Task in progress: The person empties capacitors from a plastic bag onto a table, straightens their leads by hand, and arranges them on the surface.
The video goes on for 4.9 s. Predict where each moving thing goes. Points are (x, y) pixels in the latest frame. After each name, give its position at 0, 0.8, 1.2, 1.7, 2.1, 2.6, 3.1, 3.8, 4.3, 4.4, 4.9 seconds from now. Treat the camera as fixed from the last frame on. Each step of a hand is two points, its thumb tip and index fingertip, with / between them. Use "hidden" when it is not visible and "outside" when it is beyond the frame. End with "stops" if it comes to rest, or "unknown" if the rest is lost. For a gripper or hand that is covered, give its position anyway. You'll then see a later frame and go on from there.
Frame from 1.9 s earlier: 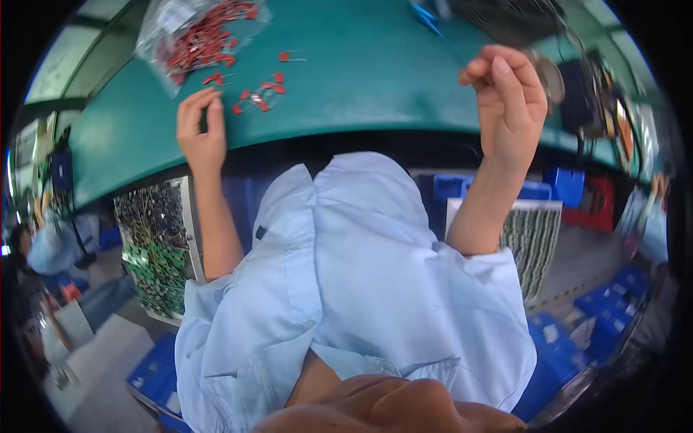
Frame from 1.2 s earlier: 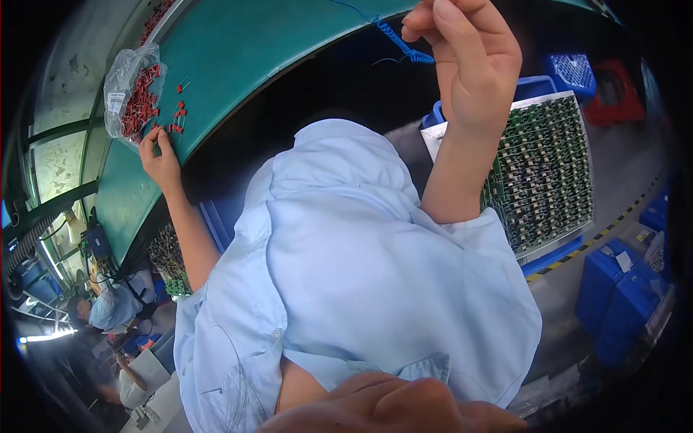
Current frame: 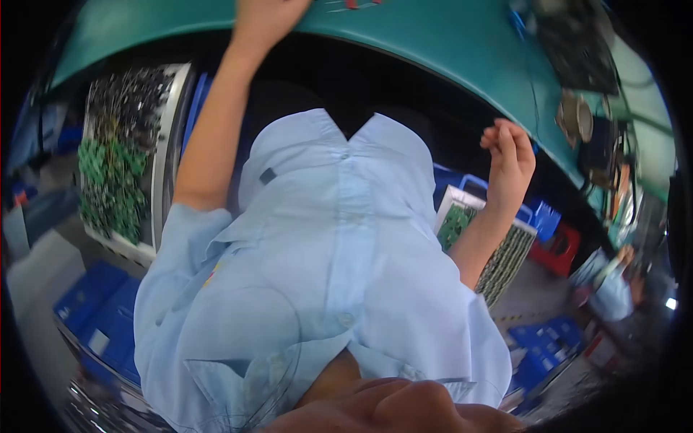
left hand: outside outside outside outside outside (231, 117)/(236, 116) (279, 257)/(284, 261) (297, 241)/(302, 243) (272, 223)/(278, 225) (260, 213)/(266, 213) (261, 207)/(268, 208)
right hand: (504, 128)/(498, 120) (459, 89)/(452, 87) (457, 93)/(454, 95) (388, 127)/(386, 129) (401, 104)/(400, 108) (369, 112)/(367, 118) (353, 104)/(353, 110) (324, 109)/(329, 113) (330, 100)/(332, 106) (332, 99)/(334, 105) (327, 100)/(327, 106)

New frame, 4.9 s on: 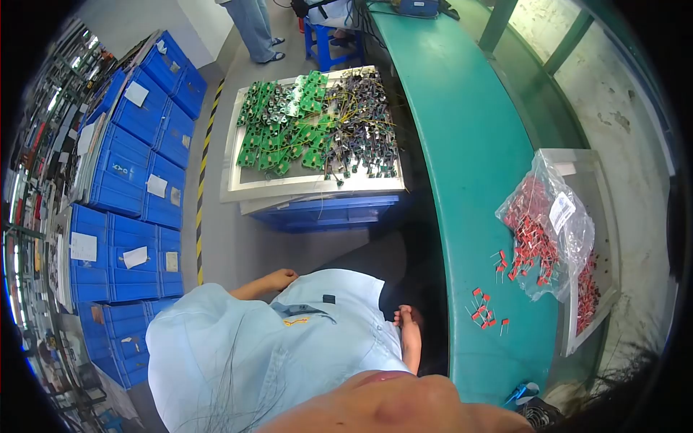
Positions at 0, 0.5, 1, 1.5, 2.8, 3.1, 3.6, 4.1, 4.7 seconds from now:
red capacitor: hidden hidden hidden hidden hidden hidden (417, 318) (465, 362) (480, 364)
left hand: (299, 277)/(299, 282) (330, 243)/(334, 243) (431, 277)/(432, 273) (421, 272)/(421, 269) (417, 274)/(417, 271) (424, 273)/(424, 272) (412, 316)/(429, 304) (461, 362)/(481, 346) (479, 358)/(493, 347)
right hand: (403, 307)/(398, 307) (407, 314)/(402, 316) (459, 297)/(458, 297) (450, 323)/(450, 323) (423, 340)/(425, 341) (421, 331)/(424, 331) (408, 349)/(407, 343) (464, 366)/(465, 363) (484, 368)/(493, 359)

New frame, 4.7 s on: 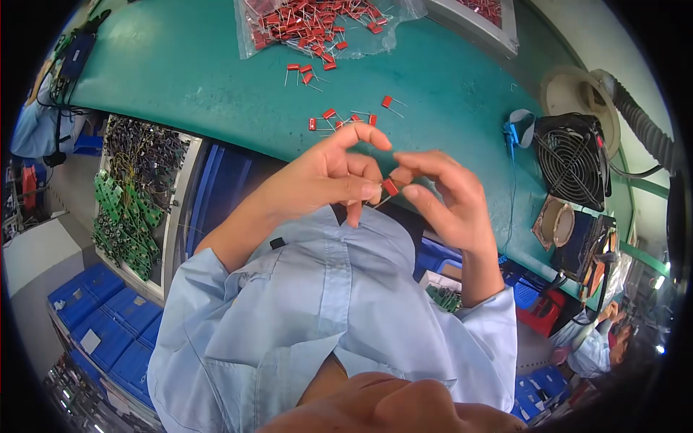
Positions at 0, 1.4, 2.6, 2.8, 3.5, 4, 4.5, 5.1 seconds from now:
red capacitor: (390, 187) (434, 108) (412, 146) (410, 137) (396, 164) (391, 162) (398, 150) (396, 159)
left hand: (375, 188)/(386, 149) (280, 98)/(284, 89) (400, 154)/(414, 138) (388, 148)/(396, 137) (385, 163)/(392, 158) (381, 155)/(385, 148) (386, 161)/(382, 135) (394, 174)/(403, 145)
right hand: (402, 186)/(397, 165) (441, 112)/(450, 113) (420, 139)/(409, 149) (415, 142)/(409, 144) (404, 167)/(401, 169) (411, 145)/(409, 142) (399, 157)/(397, 154) (403, 163)/(401, 163)

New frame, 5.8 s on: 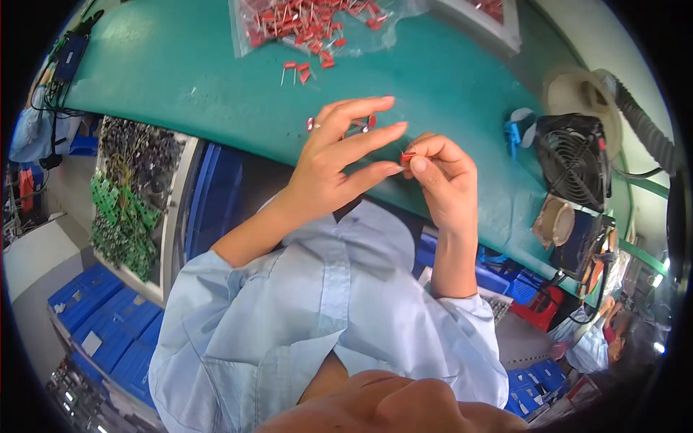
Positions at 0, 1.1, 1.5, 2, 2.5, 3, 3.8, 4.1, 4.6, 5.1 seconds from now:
red capacitor: hidden (386, 104) (427, 108) (424, 110) (421, 112) (420, 111) hidden hidden hidden hidden
red capacitor: (372, 119) (372, 119) (372, 119) (372, 119) (372, 119) (372, 119) (372, 120) (376, 121) (414, 114) (407, 137)
left hand: (392, 170)/(401, 129) (285, 117)/(294, 102) (283, 114)/(292, 99) (284, 115)/(293, 101) (285, 114)/(293, 101) (281, 113)/(290, 101) (283, 116)/(293, 105) (284, 117)/(292, 105) (288, 119)/(293, 107) (377, 150)/(374, 145)
right hand: (411, 158)/(411, 157) (398, 107)/(401, 96) (436, 113)/(435, 112) (433, 115)/(442, 116) (434, 117)/(439, 116) (431, 122)/(436, 119) (384, 129)/(374, 119) (381, 126)/(376, 115) (414, 117)/(411, 112) (399, 140)/(396, 118)

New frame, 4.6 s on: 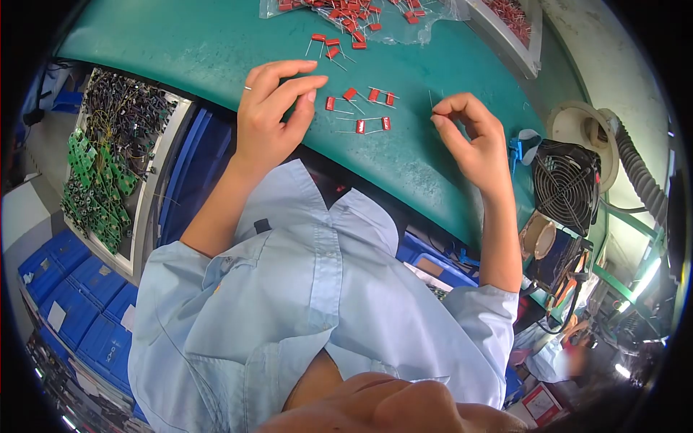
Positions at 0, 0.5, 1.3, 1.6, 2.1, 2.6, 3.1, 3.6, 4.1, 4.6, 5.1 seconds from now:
red capacitor: (435, 115) (430, 137) (431, 103) (430, 104) (443, 91) hidden hidden hidden hidden hidden hidden
red capacitor: (390, 99) (390, 99) (390, 99) (390, 99) (390, 99) (390, 99) (421, 103) (449, 115) (422, 111) (419, 108) (498, 51)
left hand: (311, 93)/(321, 82) (406, 145)/(402, 139) (321, 81)/(325, 71) (318, 82)/(322, 74) (316, 80)/(320, 72) (317, 82)/(321, 76) stops
right hand: (440, 118)/(437, 113) (431, 139)/(430, 117) (434, 103)/(445, 106) (432, 108)/(440, 108) (451, 90)/(452, 91) (426, 74)/(427, 64) (427, 113)/(433, 103) (455, 117)/(454, 109) (431, 116)/(435, 116) (428, 119)/(434, 119) (502, 53)/(503, 54)

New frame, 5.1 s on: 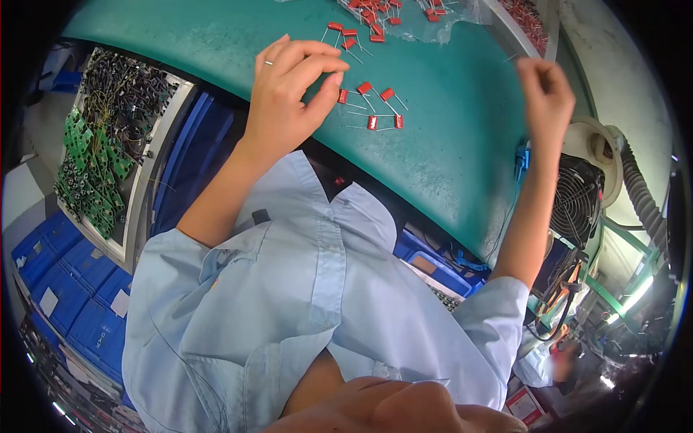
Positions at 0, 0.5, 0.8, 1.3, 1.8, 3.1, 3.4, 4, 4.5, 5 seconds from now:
red capacitor: (387, 94) (387, 94) (399, 101) (447, 112) (444, 115) (439, 123) (537, 56) hidden hidden hidden
red capacitor: (398, 121) (398, 121) (398, 121) (398, 121) (398, 121) (398, 121) (398, 121) (423, 137) (447, 114) (435, 108)
right hand: (522, 62)/(522, 64) (404, 97)/(400, 80) (408, 106)/(410, 97) (450, 116)/(455, 118) (449, 122)/(454, 116) (444, 133)/(450, 132) (538, 56)/(538, 56) (429, 150)/(430, 137) (447, 116)/(449, 116) (436, 114)/(443, 111)

